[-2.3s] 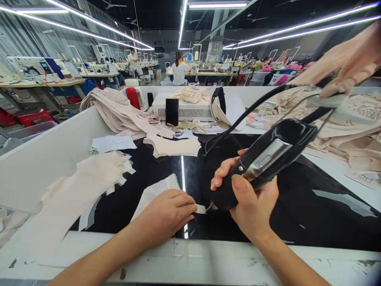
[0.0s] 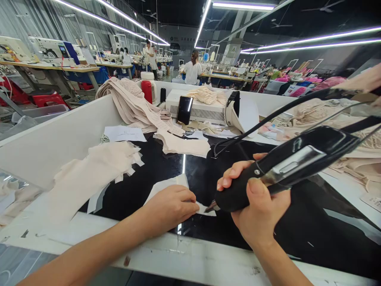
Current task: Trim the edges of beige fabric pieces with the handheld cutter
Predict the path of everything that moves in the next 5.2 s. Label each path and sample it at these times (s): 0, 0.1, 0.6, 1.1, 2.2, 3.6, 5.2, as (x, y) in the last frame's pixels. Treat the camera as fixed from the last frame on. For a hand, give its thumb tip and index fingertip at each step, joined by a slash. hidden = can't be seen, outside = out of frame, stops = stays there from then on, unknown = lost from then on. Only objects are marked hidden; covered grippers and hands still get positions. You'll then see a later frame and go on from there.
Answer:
black handheld electric cutter: (286, 166) (280, 167) (296, 171) (283, 154) (237, 144) (237, 144) (242, 153)
beige fabric piece: (168, 185) (168, 185) (168, 186) (188, 192) (171, 212) stops
left hand: (195, 209)/(197, 213) (196, 209)/(197, 212) (196, 208)/(196, 212) (183, 193)/(186, 195) (185, 205)/(193, 188) (184, 205)/(190, 193) (185, 199)/(189, 187)
right hand: (244, 172)/(256, 159) (238, 176)/(250, 162) (252, 174)/(266, 162) (249, 159)/(260, 155) (212, 148)/(224, 147) (211, 147)/(224, 147) (214, 159)/(222, 156)

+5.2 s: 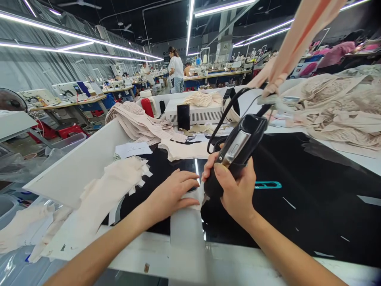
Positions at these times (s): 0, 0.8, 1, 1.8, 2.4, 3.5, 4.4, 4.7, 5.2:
black handheld electric cutter: (236, 151) (227, 154) (230, 158) (228, 168) (202, 133) (205, 139) (212, 143) (211, 144) (215, 146)
beige fabric piece: (186, 221) (179, 206) (181, 208) (182, 215) (178, 215) (177, 214) (182, 215) stops
left hand: (197, 204)/(199, 191) (177, 194)/(188, 195) (186, 187)/(196, 187) (187, 194)/(194, 195) (186, 195)/(194, 194) (184, 195)/(193, 195) (190, 205)/(195, 204) (187, 206)/(195, 206) (186, 206)/(194, 207)
right hand: (210, 161)/(219, 157) (212, 164)/(223, 156) (215, 167)/(226, 157) (223, 170)/(235, 154) (196, 142)/(208, 140) (197, 149)/(209, 143) (198, 155)/(211, 147) (200, 154)/(212, 148) (201, 156)/(214, 152)

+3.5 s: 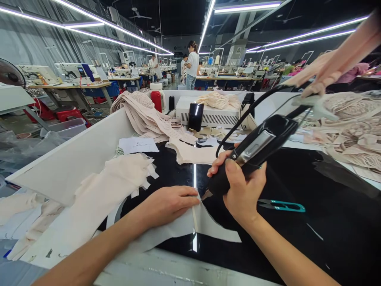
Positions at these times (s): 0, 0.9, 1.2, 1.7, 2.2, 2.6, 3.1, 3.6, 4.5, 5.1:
black handheld electric cutter: (253, 151) (258, 156) (258, 156) (263, 160) (318, 187) (314, 186) (297, 174) (278, 168) (274, 155) (352, 162)
beige fabric piece: (182, 224) (188, 227) (188, 228) (188, 226) (160, 207) (160, 206) (161, 210) (161, 208) (171, 213) (185, 220)
left hand: (191, 203)/(200, 204) (198, 217)/(203, 215) (195, 217)/(202, 217) (193, 217)/(201, 219) (209, 225)/(209, 226) (203, 227)/(204, 230) (207, 236)/(213, 233) (206, 236)/(213, 232) (204, 215)/(204, 214) (202, 176)/(202, 178)
right hand: (223, 158)/(236, 153) (224, 165)/(240, 157) (227, 165)/(242, 159) (231, 169)/(243, 165) (269, 195)/(282, 179) (265, 195)/(279, 179) (256, 186)/(268, 177) (241, 178)/(255, 173) (241, 166)/(253, 158) (203, 216)/(196, 203)

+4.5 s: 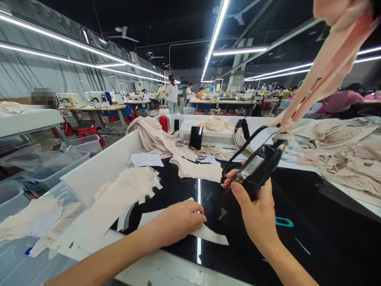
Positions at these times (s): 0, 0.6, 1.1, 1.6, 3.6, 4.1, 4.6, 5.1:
black handheld electric cutter: (255, 171) (309, 179) stops
beige fabric piece: (173, 222) (184, 227) (198, 166) (201, 173) stops
beige fabric piece: (116, 199) (116, 199) (116, 199) (116, 199) (157, 210) (175, 220) (183, 219) (186, 211)
left hand: (202, 227)/(203, 227) (201, 189)/(201, 191) (185, 147)/(187, 145) (189, 162)/(185, 158) (172, 183)/(170, 174) (191, 211)/(191, 186) (175, 205)/(177, 198) (181, 216)/(192, 216)
right hand: (227, 177)/(239, 172) (200, 223)/(194, 212) (214, 166)/(209, 164) unknown

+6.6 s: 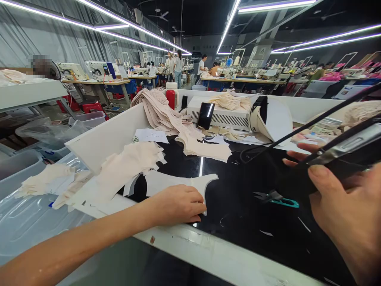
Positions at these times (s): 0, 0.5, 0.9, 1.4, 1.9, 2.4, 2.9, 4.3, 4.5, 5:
black handheld electric cutter: hidden (314, 154) (293, 171) (293, 172) (292, 173) (293, 171) (294, 170) (293, 166) (292, 166) (294, 169)
left hand: (200, 219)/(198, 213) (205, 211)/(201, 214) (205, 211)/(206, 214) (206, 212)/(207, 212) (202, 213)/(205, 208) (201, 214)/(203, 205) (201, 214)/(205, 210) (199, 212)/(204, 211) stops

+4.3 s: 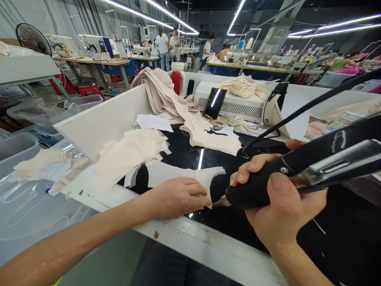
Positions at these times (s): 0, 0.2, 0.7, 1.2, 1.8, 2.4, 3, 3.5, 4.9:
black handheld electric cutter: (316, 163) (313, 163) (313, 166) (312, 166) (314, 164) (321, 165) (317, 163) (372, 153) (327, 147)
beige fabric piece: (180, 174) (180, 174) (180, 173) (181, 174) (181, 174) (179, 174) (179, 173) (178, 182) (164, 179)
left hand: (204, 205)/(209, 205) (205, 205)/(209, 205) (206, 204)/(210, 204) (206, 205)/(210, 204) (206, 205)/(210, 205) (204, 205)/(208, 204) (206, 206)/(209, 204) (201, 225)/(207, 222) (224, 204)/(223, 199)
right hand: (262, 168)/(288, 143) (263, 168)/(289, 143) (265, 168)/(293, 145) (255, 166)/(289, 144) (256, 167)/(288, 144) (262, 166)/(290, 144) (258, 165)/(286, 146) (297, 151)/(325, 149) (270, 149)/(293, 152)

